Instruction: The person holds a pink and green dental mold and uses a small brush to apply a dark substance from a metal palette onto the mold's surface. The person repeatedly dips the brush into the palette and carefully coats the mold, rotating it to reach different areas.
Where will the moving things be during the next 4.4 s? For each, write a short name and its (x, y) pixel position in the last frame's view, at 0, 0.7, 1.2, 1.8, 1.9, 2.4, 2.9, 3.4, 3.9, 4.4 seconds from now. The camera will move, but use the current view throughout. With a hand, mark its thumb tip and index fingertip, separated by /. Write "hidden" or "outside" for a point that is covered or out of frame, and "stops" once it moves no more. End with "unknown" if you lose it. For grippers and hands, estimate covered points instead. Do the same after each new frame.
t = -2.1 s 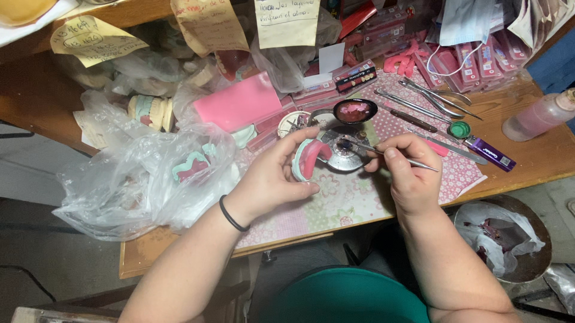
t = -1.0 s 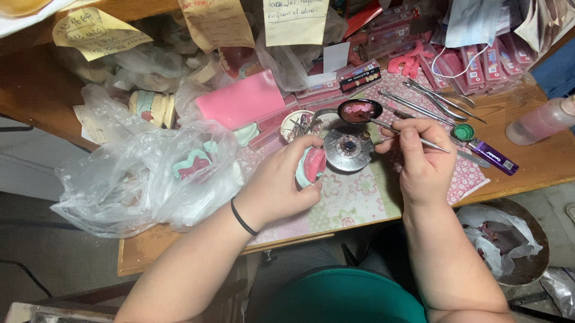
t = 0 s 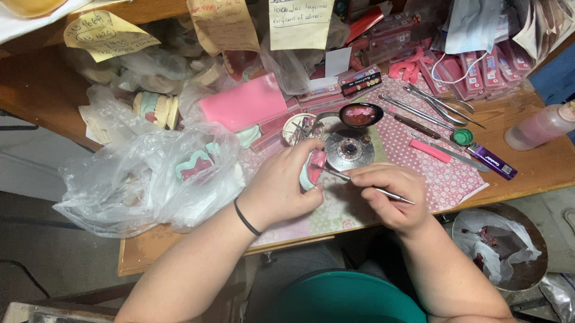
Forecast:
slim metal wax applicator: (367, 184) (402, 156) (371, 186) (371, 179) (372, 180) (371, 169) (406, 150) (397, 160) (371, 184) (368, 184)
right hand: (362, 192)/(354, 181) (401, 154)/(389, 148) (368, 192)/(357, 182) (372, 187)/(360, 175) (370, 189)/(358, 177) (372, 178)/(360, 167) (401, 147)/(389, 141) (397, 157)/(384, 151) (366, 188)/(355, 179) (366, 191)/(355, 182)

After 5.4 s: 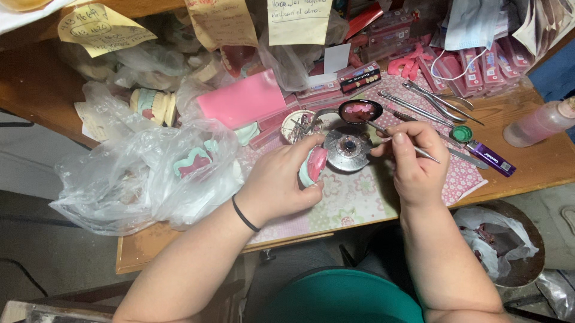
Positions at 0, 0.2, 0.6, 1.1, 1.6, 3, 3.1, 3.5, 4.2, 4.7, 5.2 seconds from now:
pink and green dental mold: (313, 167) (313, 167) (313, 167) (312, 166) (312, 165) (313, 162) (311, 160) (313, 163) (308, 160) (308, 162) (320, 156)
slim metal wax applicator: (401, 141) (401, 147) (365, 178) (367, 181) (393, 161) (393, 157) (392, 157) (396, 161) (372, 179) (356, 185) (403, 167)
right hand: (400, 133)/(393, 132) (399, 143)/(391, 140) (365, 184)/(356, 176) (366, 187)/(355, 181) (383, 159)/(377, 155) (384, 153)/(380, 151) (384, 153)/(381, 152) (391, 155)/(386, 156) (374, 184)/(361, 173) (352, 190)/(341, 178) (397, 159)/(395, 149)

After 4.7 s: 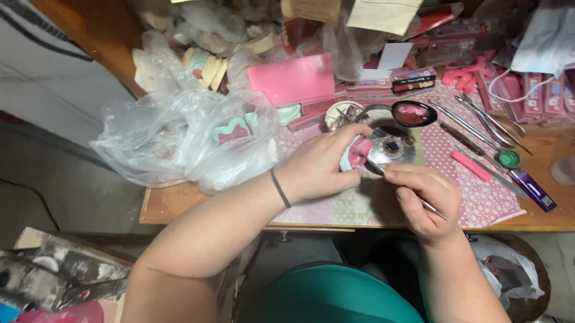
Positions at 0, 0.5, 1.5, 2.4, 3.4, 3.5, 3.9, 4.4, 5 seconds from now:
pink and green dental mold: (356, 153) (368, 150) (365, 151) (364, 151) (363, 156) (362, 158) (356, 164) (361, 160) (369, 156)
slim metal wax applicator: (402, 186) (452, 178) hidden hidden hidden (475, 186) (471, 132) (465, 131) (432, 174)
left hand: (359, 176)/(369, 133) (369, 175)/(379, 132) (367, 174)/(375, 129) (364, 175)/(374, 130) (365, 179)/(375, 135) (364, 182)/(374, 138) (359, 185)/(367, 144) (364, 179)/(374, 138) (372, 176)/(384, 134)
right hand: (397, 190)/(387, 176) (449, 169)/(446, 159) (440, 147)/(430, 141) unknown

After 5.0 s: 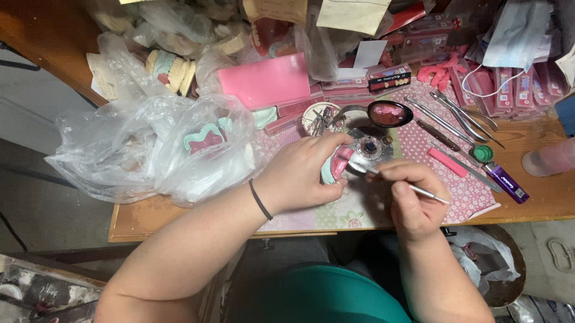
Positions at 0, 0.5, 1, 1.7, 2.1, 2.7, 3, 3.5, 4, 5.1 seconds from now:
slim metal wax applicator: (399, 181) (445, 143) (420, 167) (423, 166) (443, 147) (392, 187) (399, 188) (396, 183) (402, 187) (395, 178)
right hand: (396, 186)/(386, 177) (449, 140)/(440, 134) (423, 167)/(413, 160) (422, 167)/(414, 157) (443, 140)/(438, 137) (385, 191)/(378, 181) (392, 192)/(383, 182) (394, 193)/(386, 185) (398, 189)/(388, 181) (392, 188)/(382, 176)

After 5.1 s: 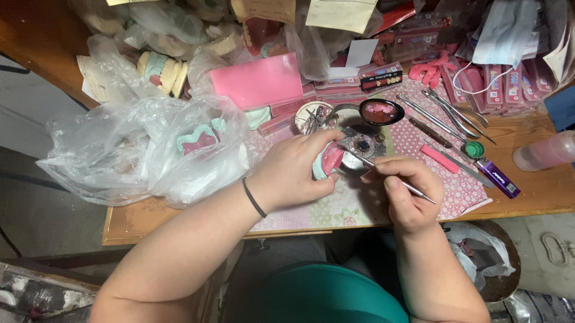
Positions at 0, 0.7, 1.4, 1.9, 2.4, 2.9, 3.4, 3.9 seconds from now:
slim metal wax applicator: (386, 173) (381, 179) (380, 191) (382, 192) (381, 192) (389, 174) (425, 152) (412, 168)
right hand: (383, 184)/(374, 172) (377, 185)/(368, 177) (377, 197)/(366, 187) (381, 195)/(371, 187) (379, 195)/(370, 187) (390, 182)/(380, 172) (426, 151)/(417, 144) (409, 169)/(398, 161)

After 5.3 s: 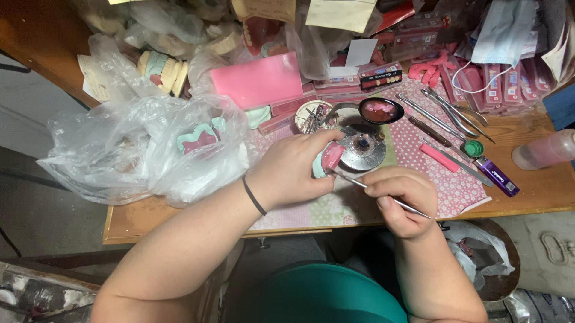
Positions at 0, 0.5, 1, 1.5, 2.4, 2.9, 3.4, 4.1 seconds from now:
pink and green dental mold: (328, 159) (328, 158) (328, 158) (328, 158) (338, 160) (347, 171) (346, 175) (347, 180)
slim metal wax applicator: (382, 195) (387, 189) (384, 171) (429, 153) (411, 162) (405, 169) (400, 171) (393, 176)
left hand: (331, 179)/(342, 135) (331, 179)/(342, 135) (331, 177)/(341, 134) (331, 177)/(342, 133) (334, 180)/(354, 133) (342, 201)/(369, 147) (339, 201)/(367, 147) (342, 212)/(360, 151)
right hand: (378, 198)/(367, 191) (379, 195)/(367, 187) (386, 179)/(376, 170) (427, 154)/(422, 148) (393, 179)/(391, 168) (364, 176)/(386, 173) (362, 181)/(383, 179) (363, 178)/(375, 185)

